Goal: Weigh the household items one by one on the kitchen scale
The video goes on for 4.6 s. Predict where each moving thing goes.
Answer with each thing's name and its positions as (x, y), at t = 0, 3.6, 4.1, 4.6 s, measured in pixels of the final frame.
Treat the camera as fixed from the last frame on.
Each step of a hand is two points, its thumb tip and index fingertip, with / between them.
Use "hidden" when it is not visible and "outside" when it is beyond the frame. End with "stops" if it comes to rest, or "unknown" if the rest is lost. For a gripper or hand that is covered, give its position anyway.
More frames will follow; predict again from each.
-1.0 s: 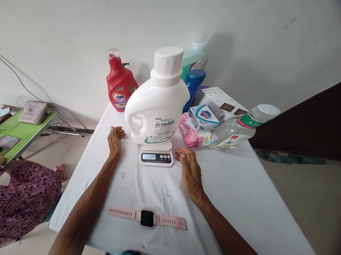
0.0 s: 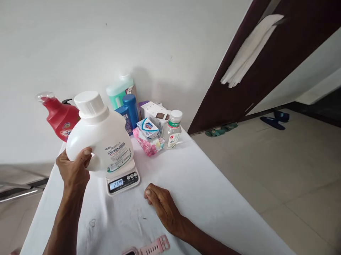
large white detergent jug: (100, 140) (183, 140) stops
red detergent jug with clear cap: (61, 118) (77, 132) (59, 145) (80, 135)
left hand: (89, 146)/(79, 159) (41, 128)/(65, 133) (22, 151)/(41, 165) (34, 142)/(60, 159)
right hand: (148, 188)/(148, 202) (142, 194)/(153, 208) stops

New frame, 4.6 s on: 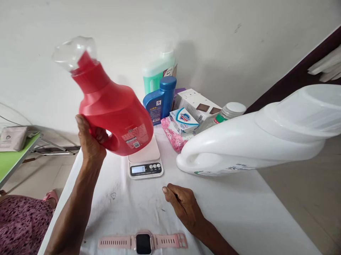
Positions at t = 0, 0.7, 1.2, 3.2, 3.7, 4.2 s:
red detergent jug with clear cap: (113, 113) (139, 120) (142, 118) (134, 122) (175, 146) (230, 179)
left hand: (76, 112)/(93, 134) (113, 123)/(110, 139) (107, 122)/(117, 139) (132, 128)/(116, 142) unknown
right hand: (165, 187)/(177, 203) (164, 187)/(175, 204) (164, 187)/(173, 205) (196, 200)/(206, 222) (187, 220)/(206, 242) outside

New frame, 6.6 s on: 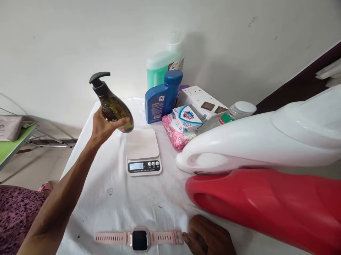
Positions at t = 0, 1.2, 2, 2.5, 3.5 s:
dark olive pump bottle: (113, 108) (142, 129) stops
left hand: (129, 119)/(117, 113) (124, 129)/(128, 123) (111, 126)/(120, 132) (125, 128)/(114, 120) (155, 143)/(143, 124)
right hand: (185, 227)/(197, 245) (142, 189)/(152, 200) (142, 188)/(148, 199) (142, 187)/(148, 199) (141, 187)/(146, 194)

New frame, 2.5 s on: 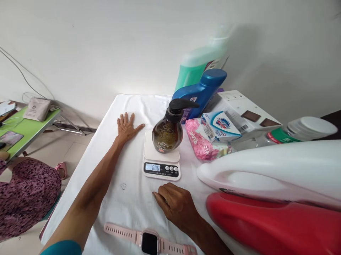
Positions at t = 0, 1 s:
left hand: (144, 124)/(132, 114) (181, 148)/(169, 124)

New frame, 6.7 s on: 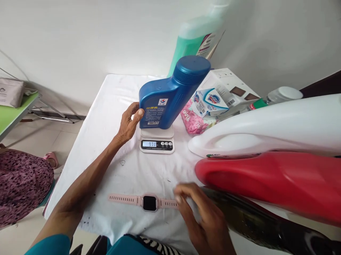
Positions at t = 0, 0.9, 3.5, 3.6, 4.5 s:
blue plastic bottle: (168, 98) (173, 93) (120, 46) stops
translucent jug of green liquid: (196, 41) (196, 41) (192, 48) (192, 47) (157, 48)
left hand: (143, 108)/(148, 110) (154, 114)/(150, 106) (194, 43)/(183, 55) (196, 39)/(184, 59) (151, 38)/(133, 67)
right hand: (174, 191)/(170, 185) (160, 163)/(159, 172) unknown

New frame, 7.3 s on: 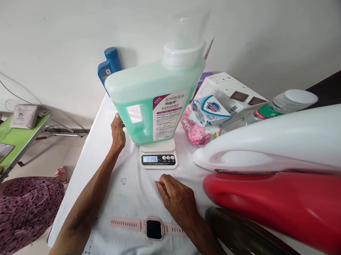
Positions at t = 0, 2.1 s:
left hand: (119, 112)/(128, 122) (184, 66)/(163, 34)

